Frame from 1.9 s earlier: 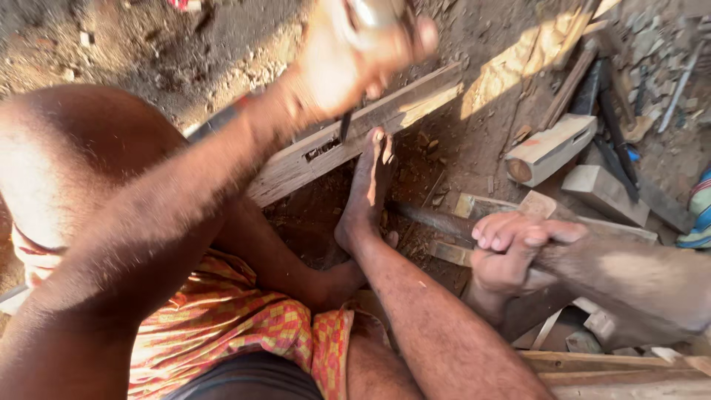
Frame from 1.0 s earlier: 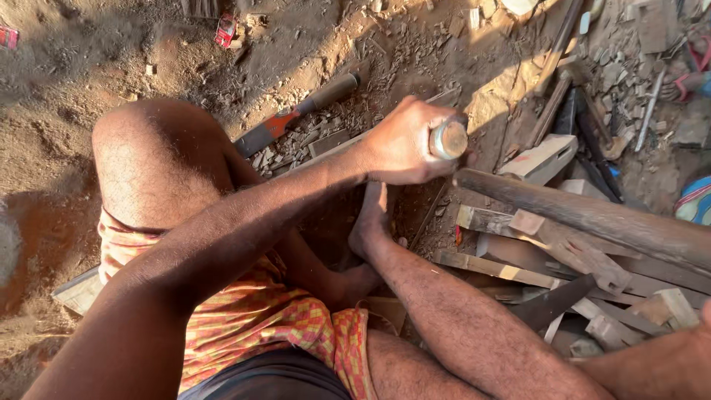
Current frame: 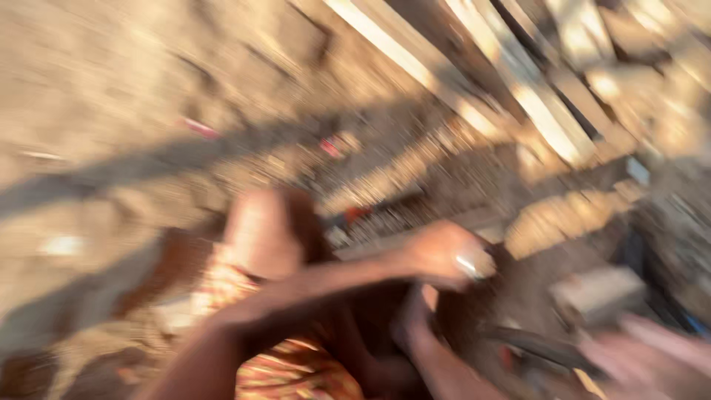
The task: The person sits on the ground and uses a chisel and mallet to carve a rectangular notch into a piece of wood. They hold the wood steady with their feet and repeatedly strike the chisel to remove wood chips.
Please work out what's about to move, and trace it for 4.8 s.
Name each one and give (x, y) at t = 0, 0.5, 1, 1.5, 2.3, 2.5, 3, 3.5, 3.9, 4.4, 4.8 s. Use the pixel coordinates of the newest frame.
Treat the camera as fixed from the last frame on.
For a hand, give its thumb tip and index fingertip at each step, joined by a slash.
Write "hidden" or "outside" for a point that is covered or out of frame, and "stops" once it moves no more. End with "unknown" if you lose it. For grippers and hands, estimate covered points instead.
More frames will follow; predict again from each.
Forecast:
narrow chisel with brown wooden handle: (467, 264) (415, 258) (521, 225) (453, 242) (385, 222) (377, 220) (359, 213) (478, 201) (465, 201) (436, 264) (489, 233)
iron adze with dark wooden handle: (594, 361) (547, 278) (575, 391) (571, 367) (570, 368) (572, 369) (569, 372) (575, 382) (582, 399) outside (545, 356)
left hand: (463, 278)/(475, 263) (436, 265)/(430, 256) (525, 237)/(539, 222) (492, 244)/(477, 231) (408, 235)/(403, 231) (406, 246)/(398, 239) (414, 245)/(409, 237) (518, 231)/(489, 217) (492, 224)/(464, 221) (446, 282)/(442, 266) (484, 253)/(477, 248)
right hand: (416, 267)/(401, 269) (559, 253)/(539, 252) (551, 335)/(530, 345) (544, 324)/(568, 334) (548, 326)/(568, 339) (550, 326)/(566, 338) (555, 334)/(574, 344) (557, 339)/(578, 352) (441, 257)/(436, 251) (429, 276)/(428, 271) (467, 279)/(483, 276)

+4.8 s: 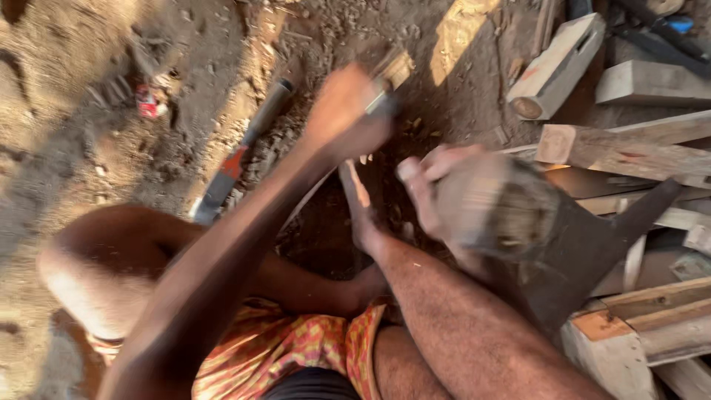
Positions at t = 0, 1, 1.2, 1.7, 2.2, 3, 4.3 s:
narrow chisel with brown wooden handle: (373, 104) (388, 83) (376, 69) (400, 66) (376, 99) (397, 76) (368, 102)
iron adze with dark wooden handle: (489, 206) (609, 116) (455, 124) (627, 66) (546, 137) (486, 110) (522, 113)
left hand: (380, 131)/(370, 130) (422, 109)/(405, 118) (417, 107)/(413, 95) (400, 115)/(396, 113) (381, 134)/(383, 117) (376, 124)/(383, 88) (389, 135)/(379, 113)
right hand: (377, 172)/(394, 157) (581, 65)/(589, 66) (426, 145)/(441, 133) outside/(612, 18) (482, 117)/(493, 113) (439, 119)/(460, 114) (471, 99)/(486, 102)

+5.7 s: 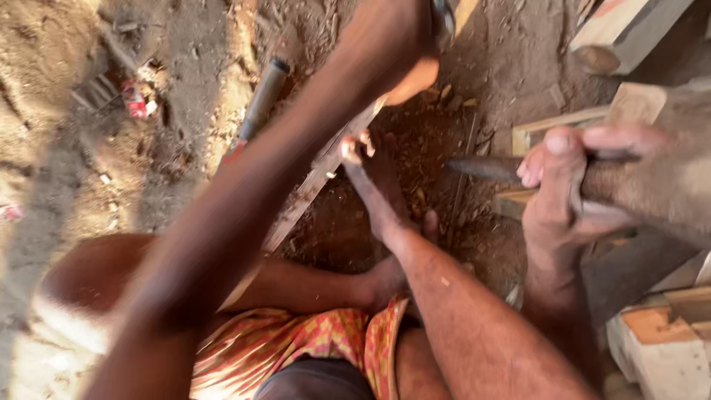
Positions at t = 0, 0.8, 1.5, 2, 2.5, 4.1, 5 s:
narrow chisel with brown wooden handle: (428, 28) (233, 124) (179, 147) stops
wide chisel with orange-marked blade: (244, 136) (244, 136) (244, 136) (244, 136) (244, 136) (233, 104) (275, 138)
iron adze with dark wooden handle: (611, 183) (547, 257) (574, 250) (584, 230) (626, 186) (584, 236) (582, 239)
long wooden beam with rectangular notch: (313, 183) (313, 183) (313, 183) (264, 212) (261, 235) (294, 185) (294, 185)
left hand: (413, 71)/(411, 53) (298, 95)/(280, 84) (315, 89)/(252, 21) (383, 159)/(323, 120) (369, 227)/(297, 178) (250, 144)/(256, 100) (209, 301)/(216, 313)
right hand: (566, 135)/(590, 142) (504, 201)/(554, 203) (530, 201)/(573, 204) (536, 181)/(575, 182) (603, 147)/(637, 143) (551, 185)/(599, 185) (541, 184)/(583, 186)

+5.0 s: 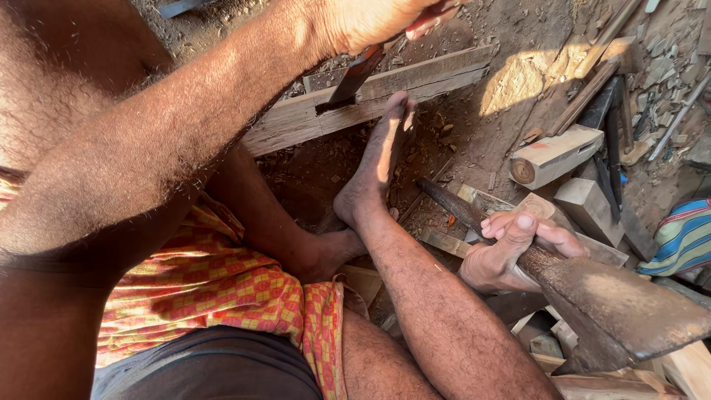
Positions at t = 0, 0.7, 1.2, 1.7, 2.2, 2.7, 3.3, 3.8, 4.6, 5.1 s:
wide chisel with orange-marked blade: (372, 53) (373, 49) (344, 83) (502, 130) (499, 129) (494, 112) (400, 182) (515, 61) (460, 134) (514, 104)
iron adze with dark wooden handle: (540, 264) (549, 270) (549, 278) (564, 241) (640, 261) (663, 231) (620, 203) (636, 272) (562, 189) (630, 260)
left hand: (179, 161)/(164, 182) (197, 160)/(173, 176) (392, 113)/(353, 109) (559, 150)/(529, 125) (529, 146)/(503, 129) (513, 136)/(495, 126) (449, 220)/(464, 210) (546, 101)/(497, 76) (474, 144)/(443, 144) (551, 132)/(496, 109)
right hand: (534, 217)/(556, 229) (538, 221)/(559, 235) (510, 168)/(530, 174) (370, 121)/(367, 120) (385, 118)/(374, 112) (398, 114)/(376, 106) (559, 173)/(566, 185) (611, 203)/(636, 237) (490, 176)/(524, 177) (597, 197)/(634, 212)

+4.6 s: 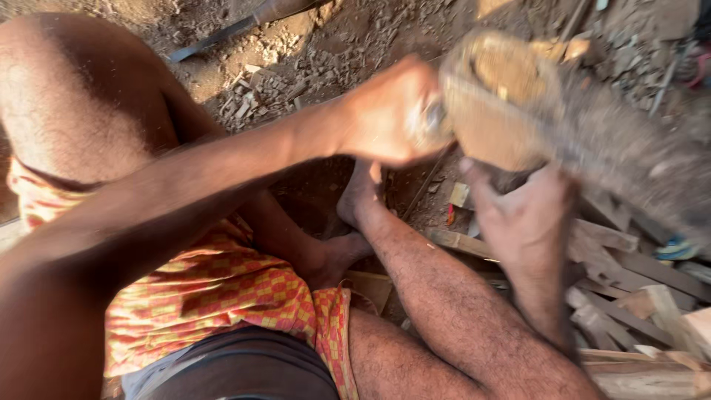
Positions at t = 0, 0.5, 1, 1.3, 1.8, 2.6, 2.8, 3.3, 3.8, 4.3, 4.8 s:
wide chisel with orange-marked blade: (429, 120) (469, 88) (478, 90) (481, 91) (472, 101) (477, 77) (474, 73) (456, 108) (414, 166) (418, 15) (460, 109)
iron adze with dark wooden handle: (533, 161) (598, 207) (618, 220) (618, 216) (586, 216) (598, 211) (603, 213) (543, 153) (541, 178) (521, 211) (526, 224)
left hand: (450, 134)/(423, 139) (508, 110)/(460, 98) (508, 125)/(470, 109) (509, 123)/(476, 112) (492, 115)/(470, 85) (509, 101)/(464, 97) (501, 112)/(457, 100) (460, 137)/(460, 114) (418, 168)/(417, 162) (466, 94)/(453, 78) (512, 158)/(480, 101)
right hand: (468, 160)/(499, 157) (559, 158)/(592, 165) (581, 174)/(613, 188) (582, 164)/(616, 174) (547, 178)/(590, 165) (555, 180)/(616, 171) (569, 171)/(616, 175) (473, 174)/(496, 163) (478, 162)/(498, 142) (494, 181)/(515, 183) (494, 186)/(519, 189)

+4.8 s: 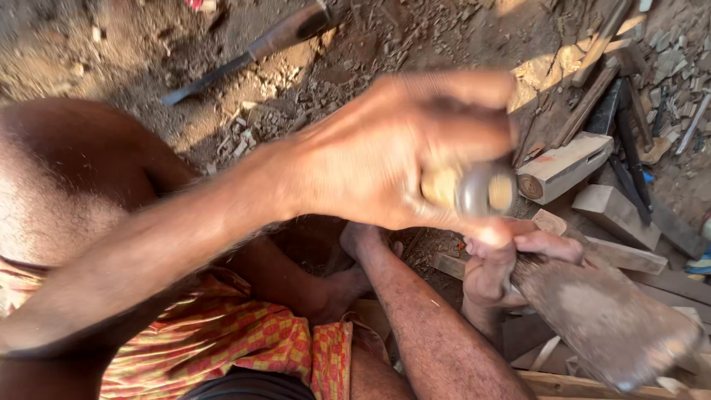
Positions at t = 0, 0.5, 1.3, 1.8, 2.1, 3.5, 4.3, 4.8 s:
wide chisel with orange-marked blade: (458, 187) (407, 105) (420, 106) (458, 170) (439, 178) (431, 206) (426, 136) (426, 144)
iron adze with dark wooden handle: (535, 278) (557, 286) (577, 282) (652, 255) (594, 201) (603, 245) (592, 279) (580, 272)
left hand: (514, 249)/(480, 180) (471, 145)/(420, 140) (471, 154)/(442, 140) (503, 205)/(468, 184) (487, 206)/(492, 178) (472, 237)/(483, 211) (483, 167)/(440, 165) (484, 182)/(423, 169)
right hand: (503, 231)/(530, 237) (528, 243)/(552, 256) (384, 179)/(373, 180) (373, 178)/(364, 179) (368, 174)/(362, 174) (537, 218)/(587, 210) (556, 232)/(582, 251) (547, 226)/(577, 242)

